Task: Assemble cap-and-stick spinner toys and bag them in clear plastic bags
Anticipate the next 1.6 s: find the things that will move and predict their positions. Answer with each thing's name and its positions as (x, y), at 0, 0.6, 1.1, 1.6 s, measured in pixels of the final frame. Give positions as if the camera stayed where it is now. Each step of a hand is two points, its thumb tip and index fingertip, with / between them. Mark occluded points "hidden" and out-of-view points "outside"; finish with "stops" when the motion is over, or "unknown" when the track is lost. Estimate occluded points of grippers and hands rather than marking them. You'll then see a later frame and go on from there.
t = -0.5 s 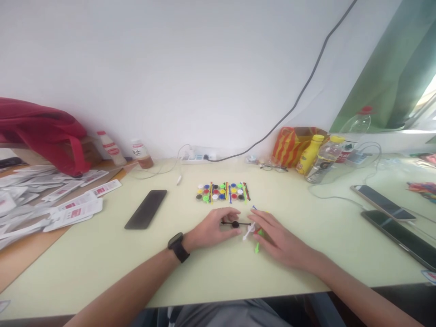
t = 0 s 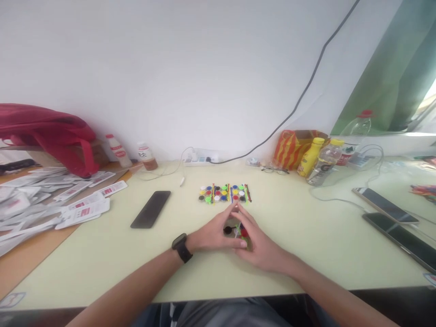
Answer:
green spinner toy: (253, 240) (243, 243) stops
left hand: (245, 249)/(243, 201) (244, 213)/(243, 208) (256, 164)/(230, 174) (246, 164)/(235, 180)
right hand: (238, 248)/(231, 213) (254, 205)/(249, 191) (230, 144)/(235, 143) (222, 151)/(225, 165)

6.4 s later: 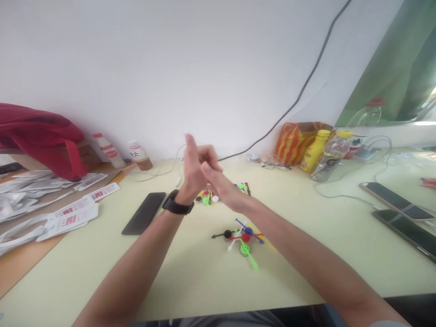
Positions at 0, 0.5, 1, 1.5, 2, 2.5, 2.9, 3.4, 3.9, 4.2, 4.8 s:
clear plastic bag: hidden hidden hidden hidden hidden (268, 153) (243, 164) (234, 160) (227, 157) (229, 161) (231, 162)
left hand: (186, 133)/(216, 168) (230, 153)/(244, 175) (245, 171)/(242, 186) (217, 157)/(216, 176) (231, 166)/(235, 150) (241, 177)/(236, 144) (235, 162)/(235, 154) (225, 161)/(227, 163) (224, 174)/(222, 181) (219, 180)/(216, 185) (216, 176)/(218, 180)
right hand: (195, 167)/(182, 166) (206, 156)/(219, 193) (204, 173)/(211, 189) (255, 164)/(257, 162) (263, 164)/(265, 156) (275, 141)/(275, 147) (249, 157)/(251, 163) (242, 156)/(242, 145) (237, 169)/(240, 175) (241, 181)/(245, 183) (237, 159)/(236, 157)

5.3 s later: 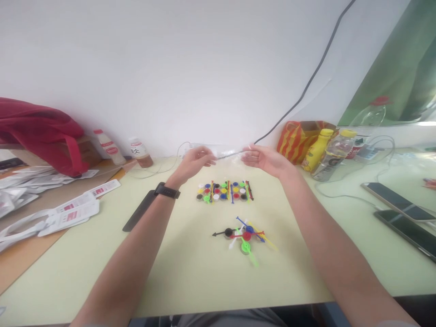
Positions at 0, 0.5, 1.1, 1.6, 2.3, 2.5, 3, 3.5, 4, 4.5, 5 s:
blue spinner toy: (249, 229) (249, 229) (249, 229) (249, 229) (249, 229) (249, 229) (249, 229) (249, 229) (250, 227) (252, 184) (235, 164)
clear plastic bag: (229, 156) (228, 157) (225, 158) (225, 159) (223, 158) (230, 161) (223, 159) (216, 156) (215, 162) (219, 171) (222, 174)
left hand: (216, 157)/(213, 159) (222, 154)/(223, 153) (220, 160)/(220, 151) (226, 166)/(230, 157) (235, 162)/(232, 135) (250, 186)/(252, 148) (233, 176)/(238, 145) (215, 165)/(213, 148) (216, 169)/(220, 154) (218, 177)/(226, 162) (225, 176)/(234, 165)
right hand: (249, 146)/(246, 151) (253, 146)/(235, 155) (260, 135)/(236, 151) (259, 144)/(230, 155) (251, 143)/(226, 156) (247, 140)/(227, 160) (241, 150)/(232, 161) (229, 193)/(236, 196) (242, 217)/(243, 216) (257, 172)/(253, 170) (246, 154)/(245, 152)

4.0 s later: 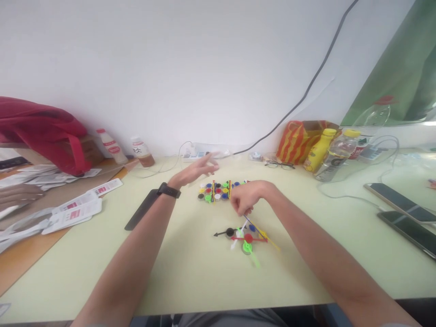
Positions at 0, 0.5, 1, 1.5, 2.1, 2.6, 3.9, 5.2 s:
black spinner toy: (230, 233) (230, 233) (230, 233) (230, 233) (230, 233) (230, 233) (230, 233) (222, 228)
white spinner toy: (239, 233) (239, 233) (239, 233) (239, 233) (238, 232) (238, 203) (228, 172) (208, 181)
blue spinner toy: (252, 227) (254, 184) (237, 163) (210, 184) (209, 182) (208, 183) (212, 185) (207, 185)
clear plastic bag: (217, 162) (220, 170) (224, 173) (220, 176) (218, 174) (217, 174) (221, 178) (213, 177)
left hand: (218, 168)/(222, 154) (220, 176)/(227, 162) (226, 176)/(236, 165) (225, 178)/(232, 169) (219, 176)/(227, 167) (220, 174)/(228, 166) (228, 176)/(238, 168) (211, 172)/(212, 174)
right hand: (243, 216)/(244, 215) (259, 172)/(255, 170) (248, 153)/(247, 152) (254, 171)/(251, 172) (247, 228)/(243, 220) (246, 201)/(242, 199) (233, 166)/(233, 166) (231, 219)/(228, 224)

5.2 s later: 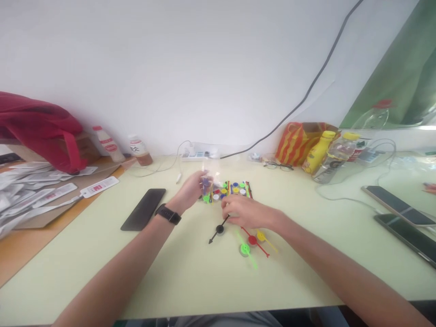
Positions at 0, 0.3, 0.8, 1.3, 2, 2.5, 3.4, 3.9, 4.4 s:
black spinner toy: (220, 229) (224, 208) (234, 162) (232, 179) (231, 201) hidden hidden hidden hidden
white spinner toy: (206, 182) (211, 190) (219, 193) (221, 196) (231, 205) (227, 203) (229, 207) (230, 208) hidden
blue spinner toy: (205, 185) (210, 195) hidden hidden hidden (224, 203) (228, 205) (229, 205) hidden
red spinner toy: (252, 240) (252, 240) (252, 240) (252, 240) (252, 240) (252, 240) (264, 221) (233, 181) (228, 205)
clear plastic bag: (211, 177) (214, 179) (224, 184) (226, 188) (228, 195) stops
left hand: (209, 172)/(210, 174) (216, 184)/(216, 182) (229, 201)/(226, 191) (230, 205)/(226, 195) (229, 203)/(226, 195) (235, 214)/(234, 197) (235, 215)/(234, 198) stops
right hand: (229, 220)/(226, 224) (233, 197)/(230, 203) (241, 152)/(235, 150) (239, 166)/(232, 166) (236, 171)/(233, 172) (253, 199)/(258, 204) (278, 219)/(274, 225) (247, 175)/(238, 177) (247, 186)/(252, 193)

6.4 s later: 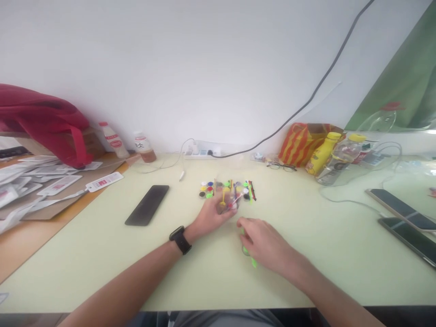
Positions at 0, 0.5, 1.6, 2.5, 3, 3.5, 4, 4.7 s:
red spinner toy: (230, 206) hidden hidden hidden hidden (240, 215) (249, 210) (239, 217)
yellow spinner toy: (224, 201) (223, 205) (223, 204) (223, 202) (225, 199) (231, 202) (242, 202) (233, 204)
green spinner toy: (247, 248) (248, 181) (238, 189) (237, 195) (238, 198) (239, 203) (251, 200) (240, 206)
clear plastic bag: (229, 195) (229, 196) (230, 197) (232, 196) (235, 195) (240, 202) (246, 199) (240, 206)
left hand: (237, 210)/(236, 199) (240, 214)/(236, 209) (239, 214)/(236, 212) (238, 207)/(242, 200) (236, 212)/(239, 190) (239, 210)/(242, 204) (234, 215)/(240, 194) (204, 198)/(237, 191)
right hand: (248, 234)/(243, 237) (259, 178)/(255, 177) (249, 184)/(249, 195) (245, 187)/(244, 170) (249, 184)/(247, 189) (250, 186)/(249, 192) (258, 185)/(256, 191) (249, 189)/(250, 198)

